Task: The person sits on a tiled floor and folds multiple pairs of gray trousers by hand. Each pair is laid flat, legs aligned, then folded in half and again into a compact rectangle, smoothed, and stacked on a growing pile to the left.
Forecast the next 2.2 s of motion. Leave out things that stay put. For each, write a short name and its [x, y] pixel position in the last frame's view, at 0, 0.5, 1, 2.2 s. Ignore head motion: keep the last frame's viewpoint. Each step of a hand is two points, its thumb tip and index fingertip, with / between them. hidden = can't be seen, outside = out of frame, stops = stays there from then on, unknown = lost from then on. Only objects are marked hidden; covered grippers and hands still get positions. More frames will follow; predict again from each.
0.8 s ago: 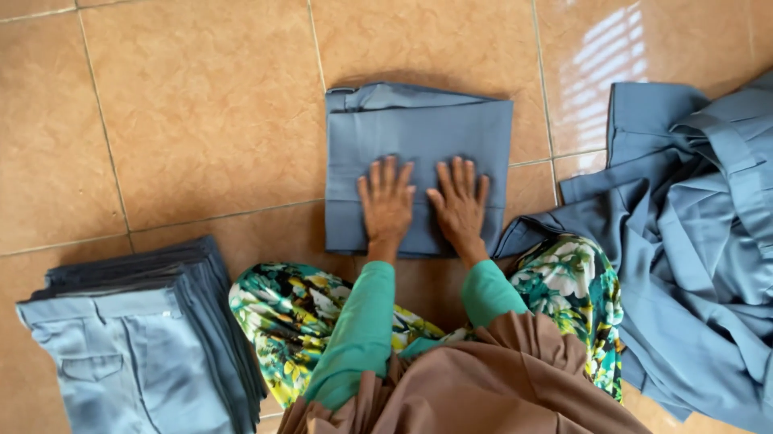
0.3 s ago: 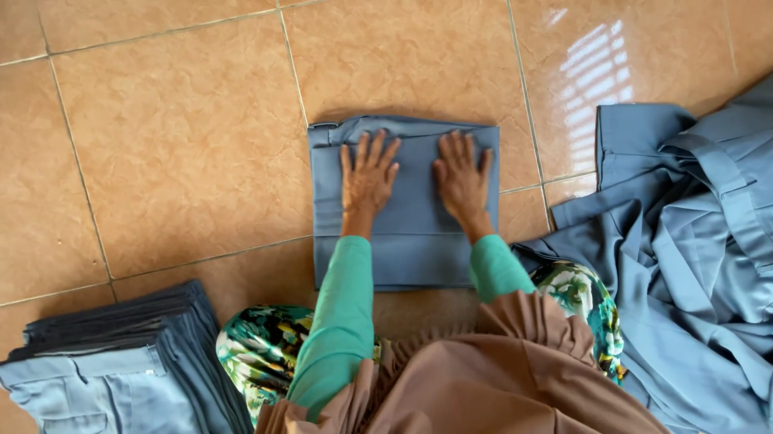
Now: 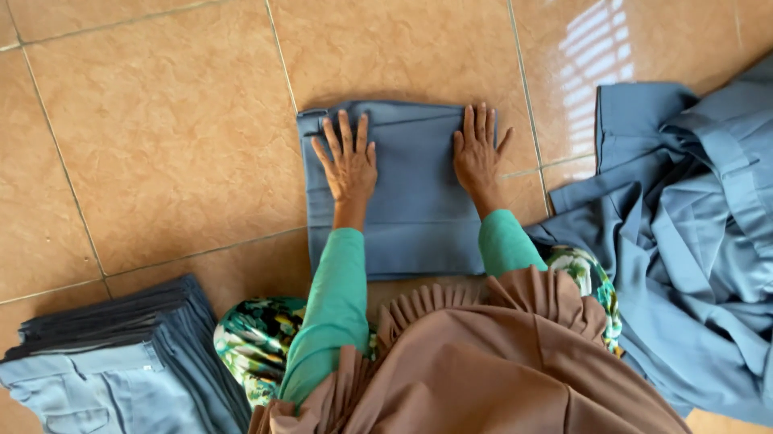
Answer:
left hand: [372, 142]/[364, 114] [370, 220]/[354, 196] [342, 229]/[307, 215] [434, 254]/[431, 266]
right hand: [458, 132]/[469, 105] [453, 216]/[460, 191] [461, 224]/[469, 199] [434, 237]/[434, 227]

